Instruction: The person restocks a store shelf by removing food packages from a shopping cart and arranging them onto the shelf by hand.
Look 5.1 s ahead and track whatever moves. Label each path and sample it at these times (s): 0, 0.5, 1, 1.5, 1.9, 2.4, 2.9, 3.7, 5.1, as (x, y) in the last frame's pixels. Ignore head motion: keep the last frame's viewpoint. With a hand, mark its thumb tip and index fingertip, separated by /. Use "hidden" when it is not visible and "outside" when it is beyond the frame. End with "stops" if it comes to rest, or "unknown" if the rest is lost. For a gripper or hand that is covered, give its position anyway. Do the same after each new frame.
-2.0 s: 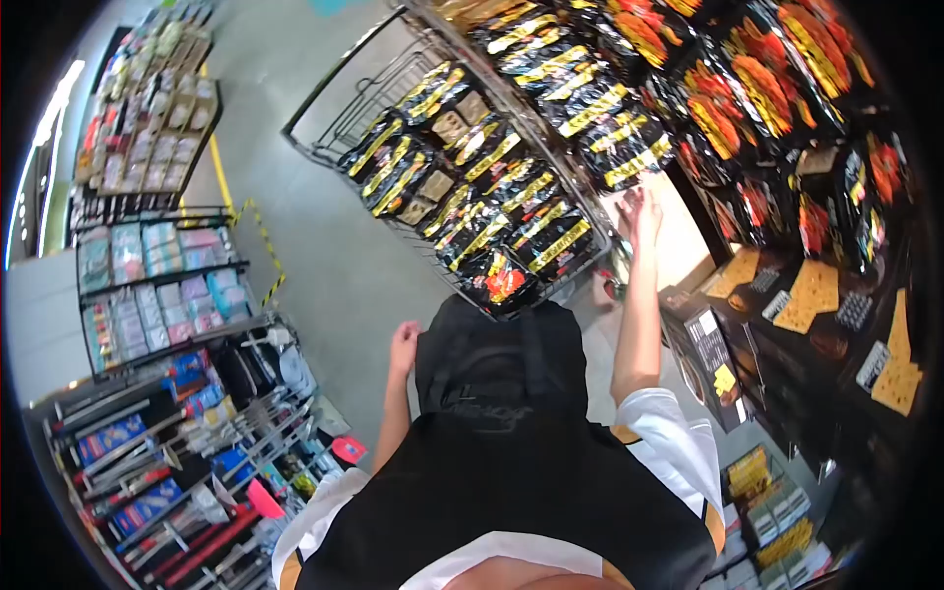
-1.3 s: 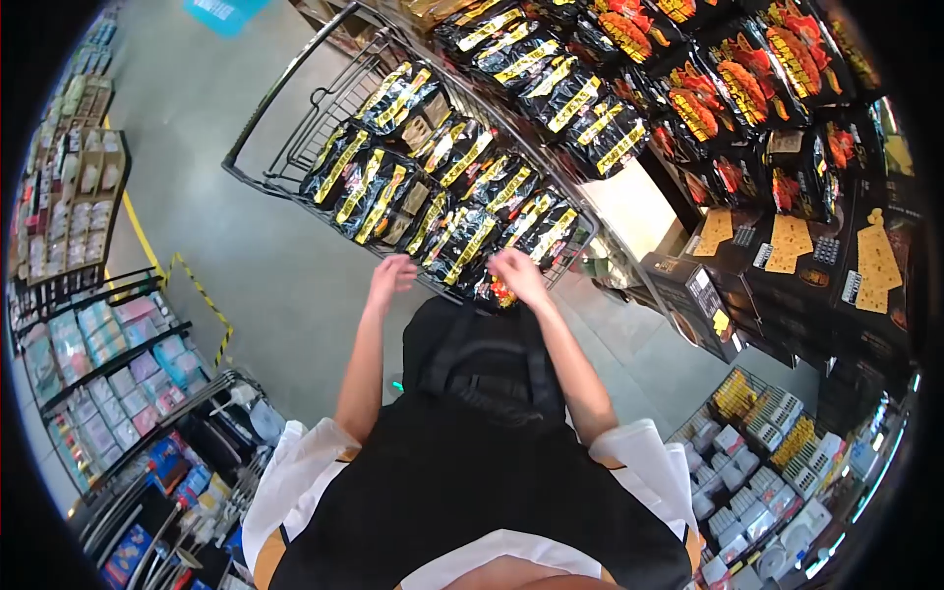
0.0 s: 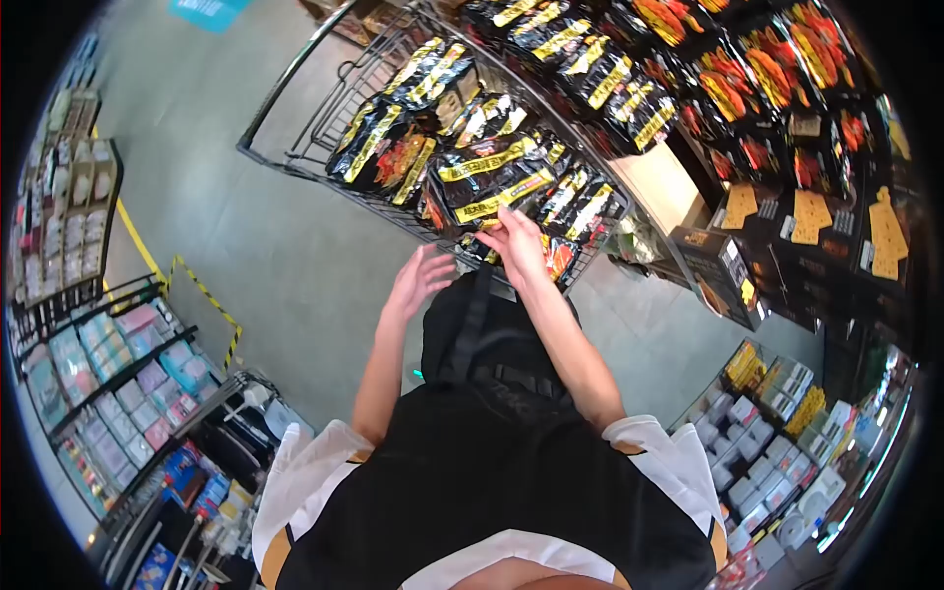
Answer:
black and yellow noodle multipack: (490, 181) (542, 222) (568, 260) (629, 250) (695, 183) (667, 158) (666, 159) (667, 151) (667, 151)
black and yellow noodle multipack: (367, 146) (367, 146) (367, 146) (367, 146) (367, 146) (367, 146) (367, 146) (367, 146) (698, 256)
left hand: (418, 248)/(438, 248) (467, 202)/(501, 196) (534, 204)/(560, 215) (577, 197)/(594, 210) (542, 240)/(560, 236) (518, 291)/(533, 281) (504, 286)/(511, 278) (391, 242)/(394, 243) (528, 233)/(530, 239)
right hand: (503, 208)/(496, 217) (523, 245)/(512, 250) (620, 264)/(638, 270) (687, 257)/(684, 272) (716, 205)/(710, 217) (692, 175)/(688, 184) (687, 187)/(677, 187) (409, 163)/(415, 172) (716, 283)/(704, 285)

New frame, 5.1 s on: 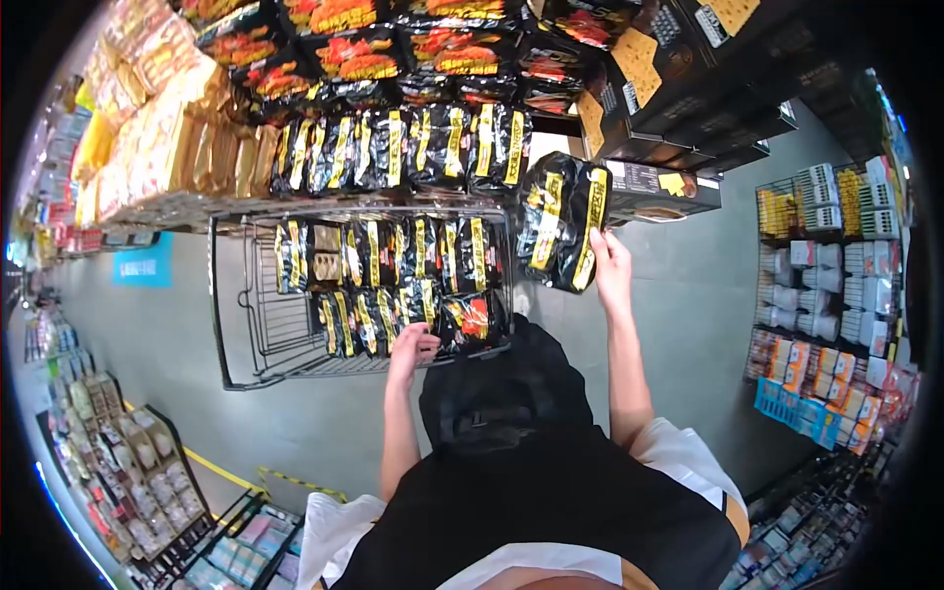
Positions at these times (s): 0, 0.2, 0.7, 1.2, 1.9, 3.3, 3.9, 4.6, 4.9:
black and yellow noodle multipack: (563, 221) (558, 178) (551, 148) stops
black and yellow noodle multipack: (297, 255) (297, 255) (297, 255) (297, 255) (297, 255) (297, 255) (297, 255) (301, 251) (281, 274)
left hand: (416, 327)/(427, 326) (437, 329)/(444, 327) (442, 381)/(450, 378) (440, 376)/(448, 373) (391, 395)/(398, 392) (339, 432)/(343, 431) (249, 369)/(240, 353) (264, 326)/(268, 337) (265, 327)/(268, 336)
right hand: (593, 233)/(587, 244) (588, 187)/(581, 189) (575, 151)/(572, 156) (562, 167)/(583, 151) (551, 193)/(551, 178) (467, 454)/(469, 456) (314, 373)/(318, 373) (291, 280)/(307, 284) (286, 291)/(291, 302)

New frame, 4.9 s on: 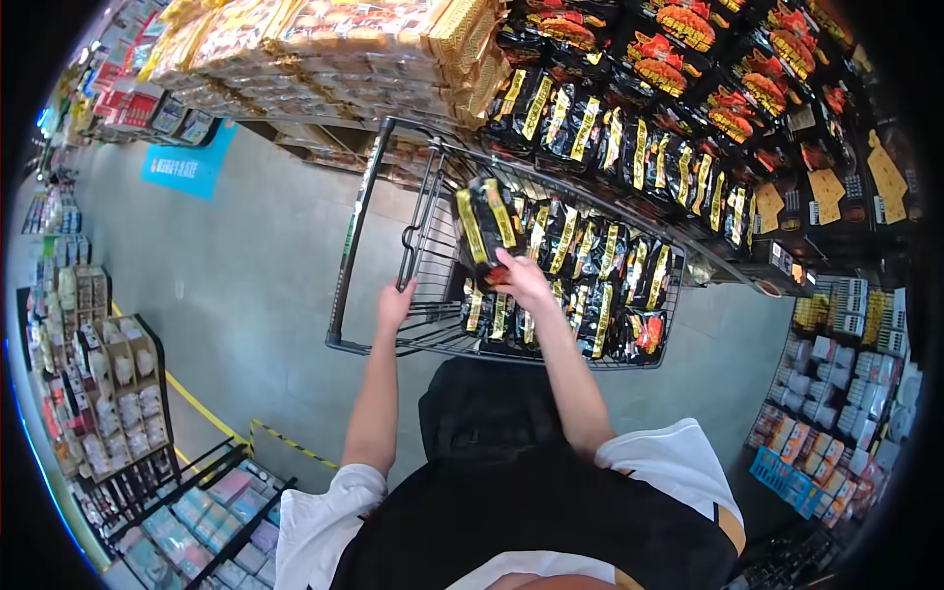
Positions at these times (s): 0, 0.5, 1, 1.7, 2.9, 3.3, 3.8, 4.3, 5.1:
black and yellow noodle multipack: (488, 226) (548, 294) (550, 292) (552, 272) (530, 81) stops
black and yellow noodle multipack: (555, 237) (555, 237) (555, 237) (555, 237) (555, 237) (555, 237) (546, 237) (550, 237) (528, 311)
right hand: (499, 249)/(494, 264) (564, 249)/(582, 256) (557, 313)/(571, 327) (578, 286)/(578, 303) (576, 97)/(567, 107) (567, 250)/(575, 258) (558, 246)/(563, 249) (568, 243)/(575, 252) (538, 289)/(542, 285)

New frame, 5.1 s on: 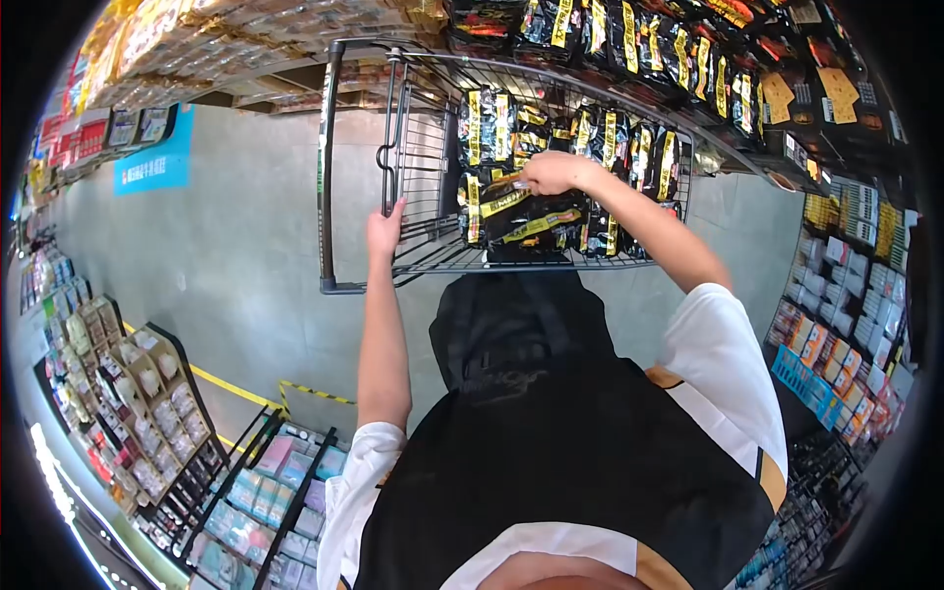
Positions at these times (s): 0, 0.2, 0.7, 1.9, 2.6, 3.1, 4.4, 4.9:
black and yellow noodle multipack: (529, 214) (529, 209) (537, 206) (580, 158) outside outside outside outside
right hand: (537, 188)/(541, 183) (549, 194)/(551, 185) (575, 182)/(585, 167) (621, 134)/(632, 153) outside outside (581, 356)/(577, 361) (635, 339)/(631, 343)

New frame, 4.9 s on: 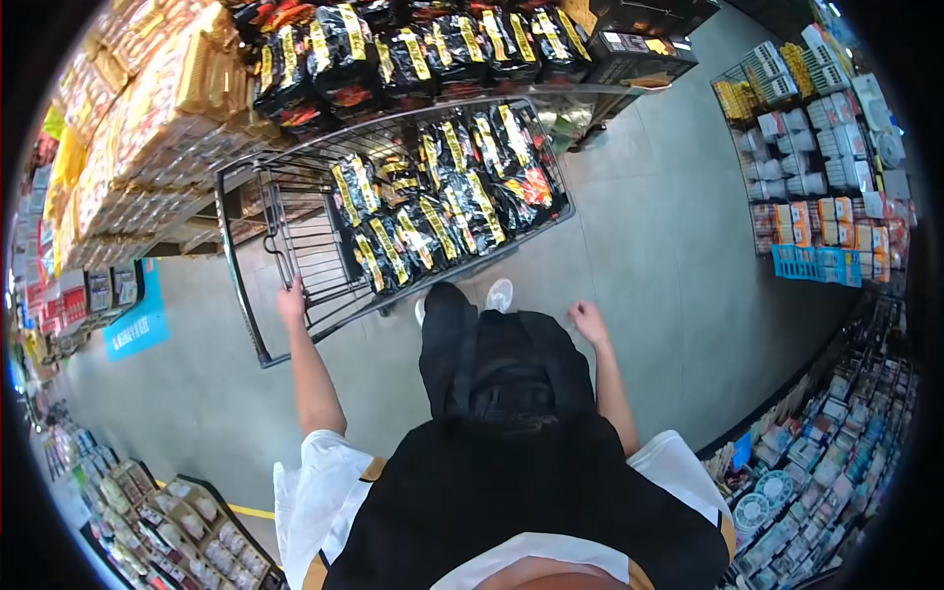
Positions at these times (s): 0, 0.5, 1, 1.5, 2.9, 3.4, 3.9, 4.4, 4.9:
black and yellow noodle multipack: (356, 189) (356, 189) (356, 189) (356, 189) (364, 252) (383, 248) (383, 246) (414, 215) (427, 79)
right hand: (571, 308)/(569, 314) (547, 210)/(559, 205) (481, 208)/(494, 206) (415, 192)/(427, 190) (359, 220)/(368, 216) (393, 209)/(403, 193) (413, 235)/(431, 236) (444, 185)/(453, 184) (454, 33)/(465, 27)

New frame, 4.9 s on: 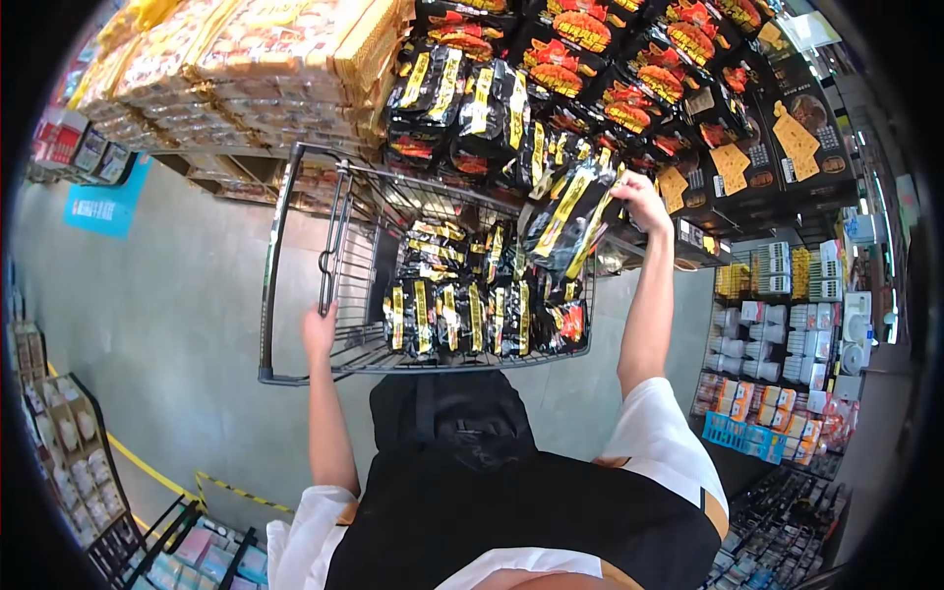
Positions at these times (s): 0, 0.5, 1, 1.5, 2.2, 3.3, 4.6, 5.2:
black and yellow noodle multipack: (572, 218) (557, 131) (546, 123) (549, 144) stops
black and yellow noodle multipack: (409, 317) (409, 317) (409, 317) (409, 317) (409, 317) (409, 317) (403, 310) (533, 294)
left hand: (334, 303)/(329, 314) (334, 303)/(326, 315) (333, 303)/(325, 314) (333, 301)/(325, 311) (333, 307)/(310, 298) (441, 375)/(427, 362) (437, 371)/(421, 373) (437, 372)/(418, 370)
right hand: (612, 190)/(623, 192) (574, 118)/(588, 117) (562, 144)/(566, 142) (526, 294)/(523, 295) (561, 396)/(556, 396) (581, 369)/(577, 370) (403, 281)/(401, 275) (577, 267)/(574, 268)

